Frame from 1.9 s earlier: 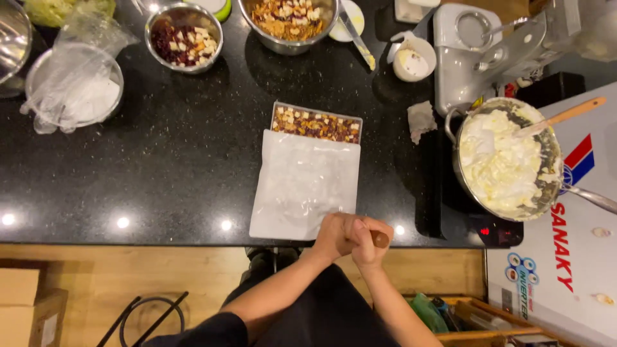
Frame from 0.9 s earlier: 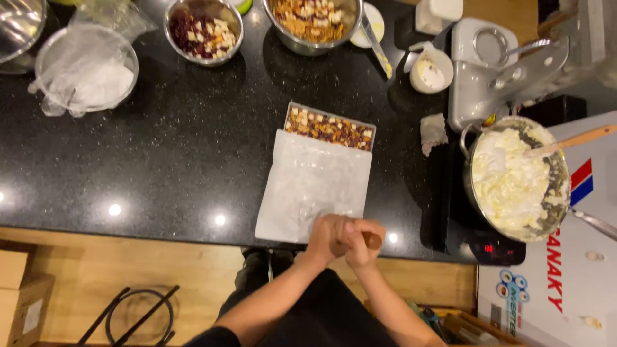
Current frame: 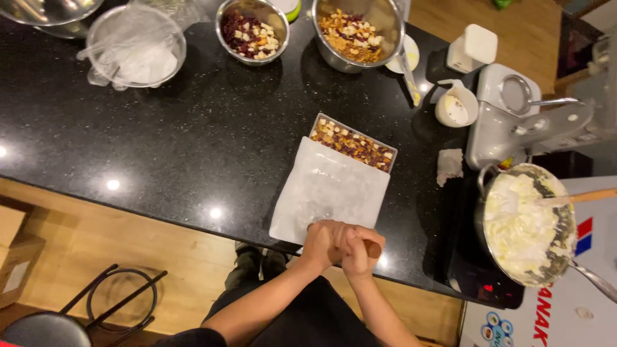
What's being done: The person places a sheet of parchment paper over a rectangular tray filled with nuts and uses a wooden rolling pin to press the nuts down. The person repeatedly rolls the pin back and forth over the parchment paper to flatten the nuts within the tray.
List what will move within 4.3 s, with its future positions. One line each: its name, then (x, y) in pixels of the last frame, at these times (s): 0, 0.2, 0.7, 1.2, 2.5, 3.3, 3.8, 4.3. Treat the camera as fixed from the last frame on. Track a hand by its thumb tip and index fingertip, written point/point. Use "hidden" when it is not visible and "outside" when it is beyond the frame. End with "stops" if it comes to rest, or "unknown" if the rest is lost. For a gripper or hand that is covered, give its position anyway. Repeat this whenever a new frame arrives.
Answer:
wooden rolling pin: (369, 248) (366, 250) (360, 238) (355, 234) (351, 225) (341, 225) (339, 221) (398, 225)
left hand: (351, 247)/(340, 242) (349, 246)/(339, 240) (342, 235)/(330, 235) (341, 235)/(332, 229) (332, 225)/(324, 216) (326, 225)/(316, 222) (326, 220)/(316, 217) (282, 217)/(270, 209)
right hand: (344, 230)/(349, 255) (342, 233)/(349, 257) (335, 223)/(343, 247) (327, 217)/(337, 242) (322, 218)/(329, 237) (303, 210)/(311, 233) (307, 203)/(313, 227) (370, 218)/(395, 209)

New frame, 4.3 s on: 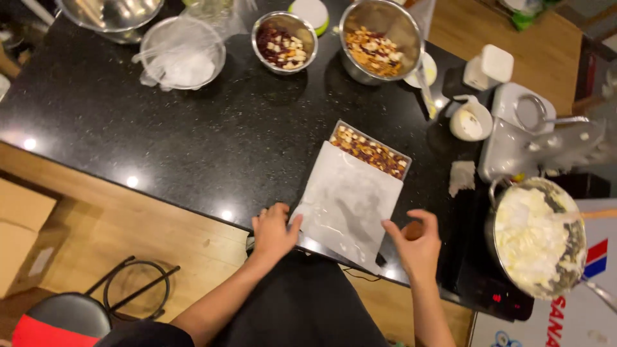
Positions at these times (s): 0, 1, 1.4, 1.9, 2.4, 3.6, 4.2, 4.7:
wooden rolling pin: (411, 232) (382, 260) (379, 244) (347, 225) (350, 217) (347, 219) stops
white parchment paper sheet: (348, 205) (352, 202) (348, 199) (364, 196) stops
left hand: (300, 219)/(288, 212) (298, 212)/(289, 215) (294, 215)/(281, 213) (341, 215)/(347, 191) (352, 198)/(352, 173) (357, 202)/(354, 175) (359, 195)/(352, 167) (349, 199)/(348, 170)
right hand: (384, 225)/(408, 217) (369, 250)/(375, 261) (333, 226)/(350, 212) (357, 221)/(378, 208) (370, 203)/(390, 188) (359, 206)/(377, 186) (356, 199)/(380, 181) (355, 200)/(378, 187)

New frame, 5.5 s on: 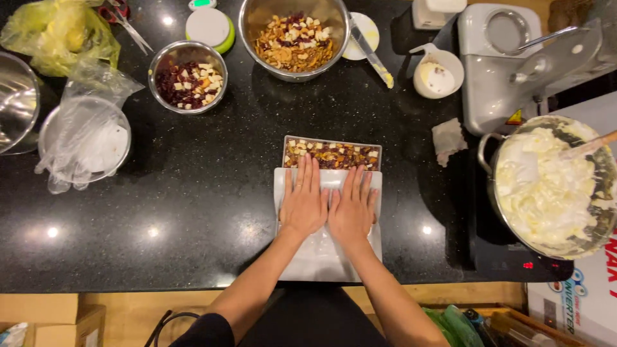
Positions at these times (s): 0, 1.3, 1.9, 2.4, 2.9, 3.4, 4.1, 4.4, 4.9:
wooden rolling pin: (327, 218) (328, 201) (330, 192) (331, 183) (326, 245) (325, 249) (327, 231) (327, 225) (326, 220)
left hand: (328, 191)/(316, 161) (331, 156)/(320, 127) (330, 177)/(316, 150) (333, 171)/(320, 143) (320, 211)/(314, 184) (319, 241)/(307, 212) (325, 206)/(311, 178) (326, 196)/(312, 168) (321, 205)/(308, 178)
right hand: (335, 193)/(352, 169) (337, 160)/(356, 137) (338, 179)/(354, 156) (337, 170)/(350, 146) (339, 215)/(352, 194) (334, 233)/(350, 208) (330, 198)/(343, 170) (329, 191)/(344, 163) (332, 204)/(350, 182)

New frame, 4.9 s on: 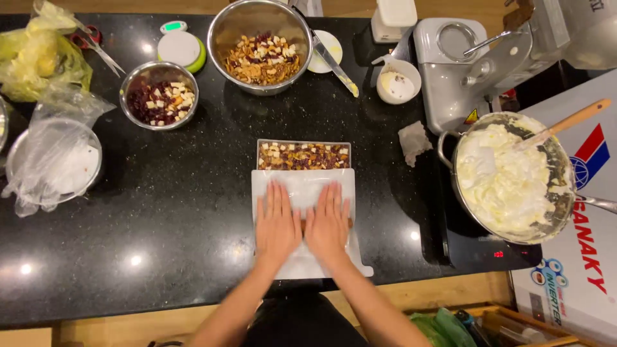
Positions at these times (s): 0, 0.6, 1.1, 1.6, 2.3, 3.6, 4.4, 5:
wooden rolling pin: (304, 226) (303, 209) (305, 181) (306, 194) (330, 226) (346, 158) (370, 154) (312, 227)
white parchment paper sheet: (305, 218) (305, 218) (305, 218) (305, 218) (305, 218) (293, 169) (301, 172) (304, 203)
rectangular metal tray of nuts: (304, 156) (304, 156) (304, 156) (304, 156) (304, 156) (313, 228) (289, 143) (289, 143)
left hand: (298, 211)/(283, 186) (300, 179)/(287, 153) (298, 160)/(283, 131) (300, 196)/(289, 168) (246, 190)/(241, 176) (267, 228)/(257, 219) (256, 214)/(252, 219) (260, 243)/(248, 228)
right hand: (309, 210)/(325, 187) (310, 180)/(322, 155) (310, 166)/(327, 141) (315, 196)/(328, 172) (344, 245)/(352, 243) (352, 179)/(358, 173) (369, 186)/(376, 193) (321, 234)/(319, 219)

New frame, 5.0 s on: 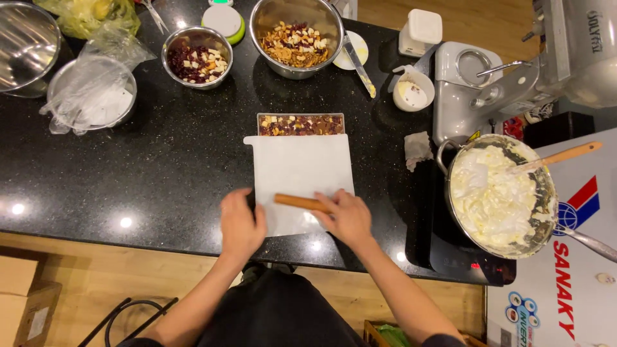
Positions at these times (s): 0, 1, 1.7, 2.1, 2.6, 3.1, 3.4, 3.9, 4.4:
wooden rolling pin: (308, 203) (307, 193) (309, 178) (311, 185) (309, 201) (311, 209) (309, 218) (311, 201) (307, 196)
left hand: (258, 207)/(250, 192) (301, 178)/(287, 153) (298, 156)/(284, 130) (304, 174)/(292, 150) (301, 180)/(284, 153) (302, 195)/(287, 169) (306, 216)/(293, 184) (305, 174)/(288, 147) (293, 155)/(280, 126)
right hand: (315, 211)/(316, 197) (312, 169)/(323, 146) (319, 162)/(331, 142) (320, 178)/(328, 156) (320, 175)/(335, 154) (322, 191)/(335, 168) (320, 207)/(335, 183) (316, 169)/(333, 148) (314, 157)/(328, 131)

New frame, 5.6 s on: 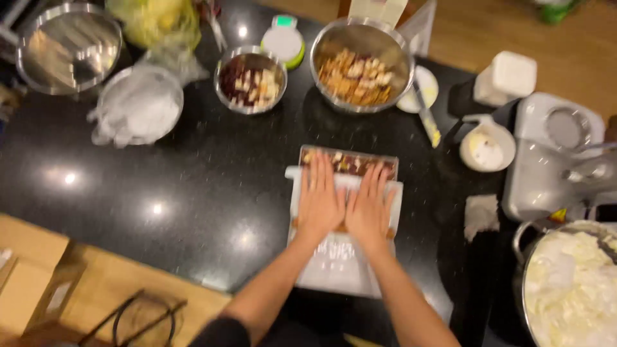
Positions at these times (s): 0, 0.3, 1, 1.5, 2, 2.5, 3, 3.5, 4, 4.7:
wooden rolling pin: (342, 227) (339, 269) (339, 227) (343, 219) (340, 245) (341, 238) (339, 280) (360, 247) (425, 269) (405, 290)
left hand: (344, 188)/(328, 158) (339, 273)/(328, 240) (336, 197)/(322, 168) (347, 189)/(333, 156) (336, 229)/(326, 199) (340, 212)/(330, 182) (328, 299)/(331, 267) (261, 259)/(259, 245) (315, 292)/(321, 273) (337, 308)/(354, 269)
right hand: (353, 192)/(371, 168) (344, 275)/(358, 247) (348, 204)/(367, 180) (349, 193)/(366, 169) (350, 230)/(366, 206) (351, 211)/(372, 188) (349, 289)/(356, 266) (358, 267)/(362, 247) (407, 255)/(409, 271) (385, 280)/(393, 285)

